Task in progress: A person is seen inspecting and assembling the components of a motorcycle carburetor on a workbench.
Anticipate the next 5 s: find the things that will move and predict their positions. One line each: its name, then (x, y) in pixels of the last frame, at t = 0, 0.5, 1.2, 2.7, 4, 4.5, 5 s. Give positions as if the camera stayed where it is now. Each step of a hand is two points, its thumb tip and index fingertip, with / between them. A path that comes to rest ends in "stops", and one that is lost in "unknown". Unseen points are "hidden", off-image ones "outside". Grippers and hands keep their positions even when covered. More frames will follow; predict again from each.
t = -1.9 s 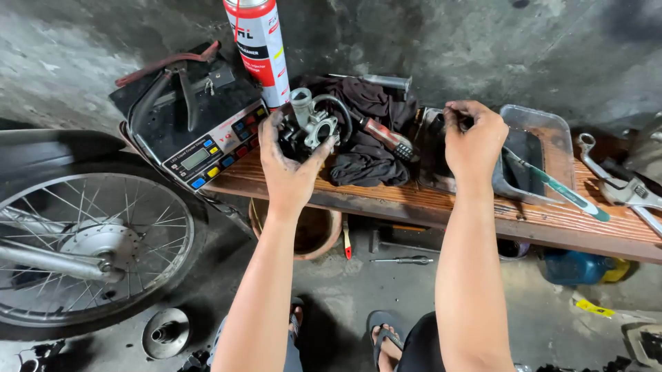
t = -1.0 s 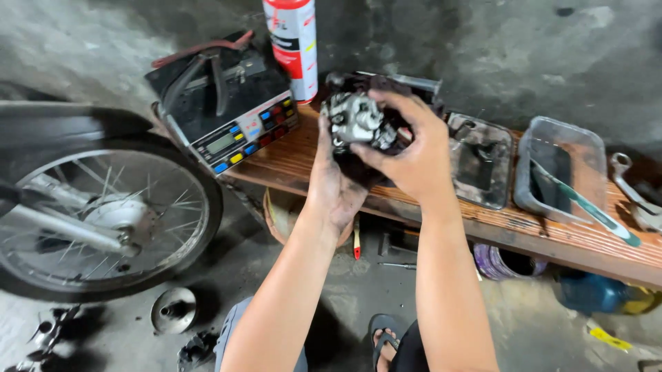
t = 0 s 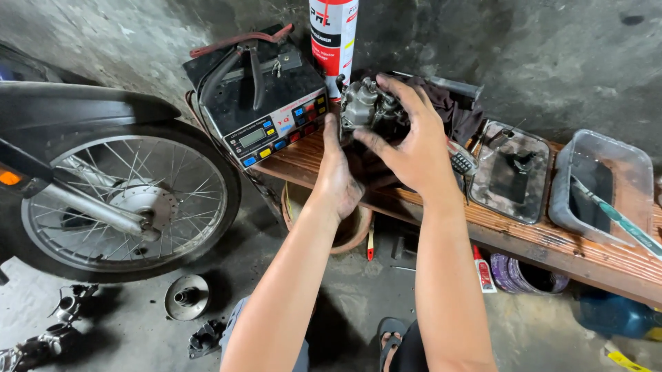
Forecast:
cylindrical throttle slide with needle: hidden (532, 136) (512, 143) (424, 168) (427, 172) stops
left hand: (327, 104)/(366, 122) (408, 163)/(401, 181) (394, 190)/(392, 179) (429, 169)/(427, 162) (436, 181)/(423, 164) (440, 180)/(430, 171) (436, 174)/(430, 171)
right hand: (351, 132)/(377, 75) (514, 130)/(530, 122) (534, 140)/(536, 146) (433, 189)/(437, 165) (431, 187)/(441, 171) stops

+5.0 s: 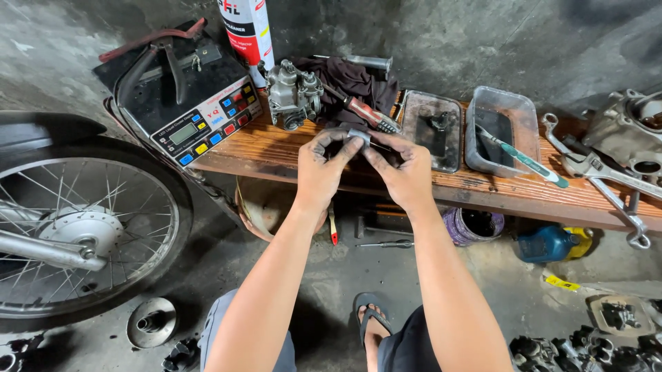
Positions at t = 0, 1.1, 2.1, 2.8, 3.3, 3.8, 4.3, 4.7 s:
cylindrical throttle slide with needle: (358, 136) (347, 124) (347, 132) (349, 136) (346, 134) (347, 136) (345, 130) (351, 135)
left hand: (361, 138)/(357, 137) (354, 128)/(355, 125) (352, 142)/(347, 116) (357, 150)/(349, 120) (353, 149)/(342, 123) (353, 148)/(343, 129) (348, 143)/(341, 116) (359, 149)/(349, 117)
right hand: (365, 151)/(368, 133) (363, 163)/(364, 151) (356, 143)/(358, 133) (358, 139)/(358, 131) (359, 142)/(358, 137) (357, 146)/(360, 143) (367, 143)/(368, 136) (359, 141)/(361, 133)

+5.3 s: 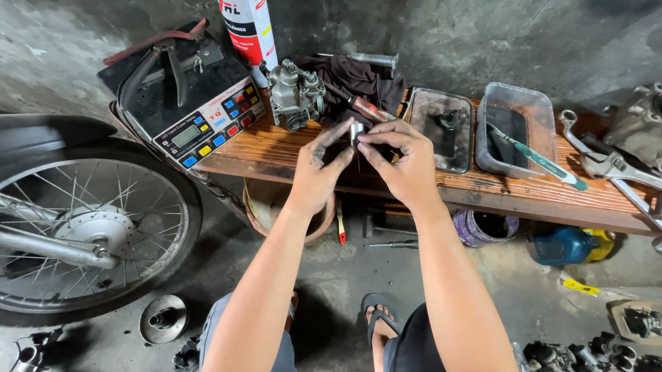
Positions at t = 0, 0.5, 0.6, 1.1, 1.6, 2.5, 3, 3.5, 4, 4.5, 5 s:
cylindrical throttle slide with needle: (356, 133) (360, 137) (359, 139) (358, 139) (358, 132) (361, 142) (351, 136) (353, 136) (337, 134) (349, 136) (346, 140)
left hand: (355, 151)/(351, 120) (364, 153)/(356, 121) (364, 154)/(358, 121) (366, 153)/(356, 121) (359, 150)/(351, 119) (364, 156)/(356, 128) (358, 138)/(341, 138) (359, 139)/(339, 138) (353, 141)/(314, 108) (355, 140)/(349, 132) (351, 149)/(353, 132)
right hand: (360, 146)/(361, 138) (364, 149)/(365, 140) (366, 142)/(368, 130) (368, 150)/(369, 141) (365, 149)/(366, 140) (370, 136)/(369, 129) (366, 150)/(369, 141) (365, 153)/(370, 144) (388, 134)/(387, 120) (350, 186)/(350, 170) (365, 136)/(368, 132)

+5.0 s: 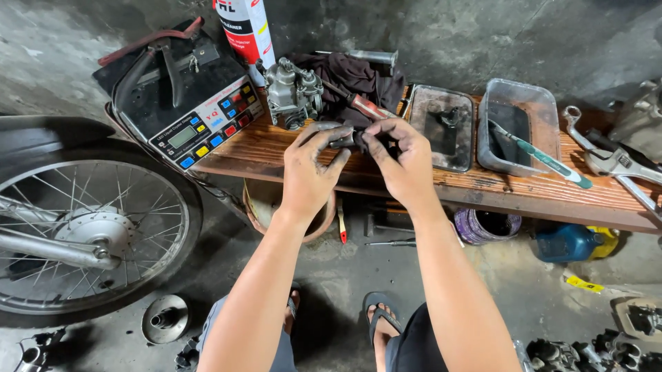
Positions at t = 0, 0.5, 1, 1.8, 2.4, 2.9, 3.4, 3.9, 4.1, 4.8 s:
cylindrical throttle slide with needle: (344, 139) (343, 142) (344, 141) (340, 140) (342, 145) (345, 144) (344, 145) (339, 139) (340, 134) (356, 132)
left hand: (350, 149)/(352, 132) (350, 151)/(355, 135) (351, 151)/(354, 137) (348, 150)/(349, 137) (348, 155)/(352, 138) (346, 153)/(350, 135) (346, 151)/(352, 135) (348, 147)/(346, 132) (347, 140)/(340, 123) (362, 141)/(348, 128)
right hand: (365, 136)/(368, 132) (363, 140)/(363, 132) (361, 141)/(362, 133) (361, 147)/(355, 138) (358, 146)/(358, 137) (358, 144)/(360, 138) (359, 145)/(360, 140) (370, 142)/(371, 136) (366, 152)/(364, 141) (355, 147)/(358, 126)

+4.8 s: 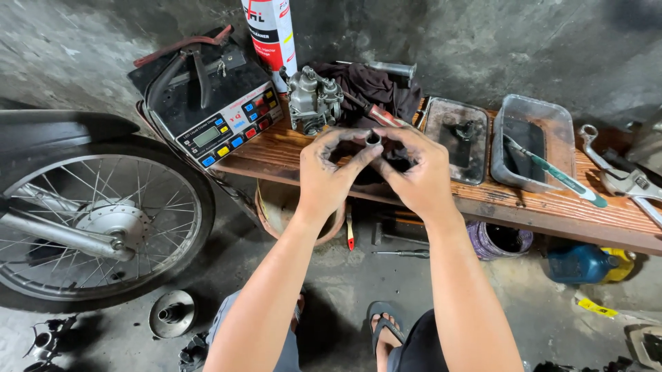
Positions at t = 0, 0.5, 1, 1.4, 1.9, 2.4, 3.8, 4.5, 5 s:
metal carburetor body: (313, 99) (317, 98) (323, 119) (387, 141) (379, 147) (365, 135) (356, 129) stops
cylindrical throttle slide with needle: (372, 138) (414, 124) (444, 106) (469, 101) (462, 91) (435, 91) (390, 117) (389, 123) (384, 119)
left hand: (378, 147)/(365, 134) (354, 113)/(309, 62) (327, 118)/(293, 108) (382, 149)/(356, 112) (392, 185)/(375, 113) (367, 165)/(349, 117) (375, 152)/(339, 116) stops
right hand: (371, 153)/(375, 133) (406, 131)/(421, 116) (444, 107)/(447, 97) (479, 105)/(468, 100) (469, 97)/(466, 86) (442, 94)/(451, 81) (387, 125)/(396, 107) (385, 133)/(394, 111) (383, 131)/(391, 112)

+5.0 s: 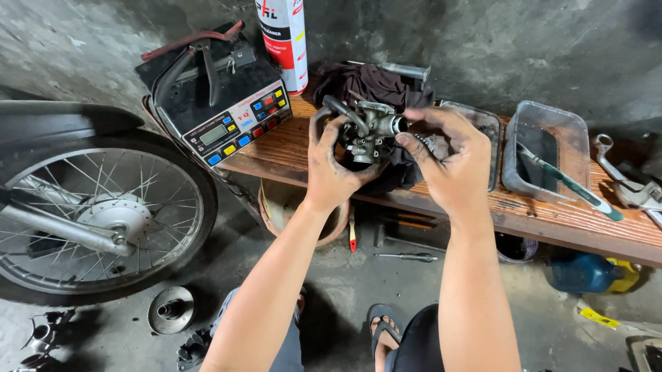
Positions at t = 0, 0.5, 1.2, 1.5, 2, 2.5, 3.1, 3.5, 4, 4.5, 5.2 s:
metal carburetor body: (369, 133) (369, 133) (376, 136) (371, 133) (363, 128) (374, 133) (370, 130) (364, 127) (359, 127) (360, 129) (349, 126)
black carburetor top cap: hidden hidden (475, 137) (475, 137) (475, 137) (475, 135) (474, 134) (475, 144) (465, 159) (456, 158) (459, 158)
left hand: (384, 157)/(355, 119) (382, 160)/(354, 119) (384, 164)/(360, 120) (379, 161)/(355, 116) (376, 155)/(346, 115) (389, 159)/(359, 121) (385, 157)/(355, 116) (381, 151)/(350, 111) (379, 155)/(343, 115) (377, 155)/(343, 116) (369, 151)/(329, 110)
right hand: (397, 136)/(407, 117) (398, 135)/(398, 131) (404, 147)/(399, 151) (382, 154)/(393, 144) (499, 129)/(504, 118) (473, 145)/(477, 125) (465, 130)/(470, 126) (461, 133)/(469, 134) (451, 151)/(459, 145) (447, 152)/(449, 144) (448, 152)/(452, 145)

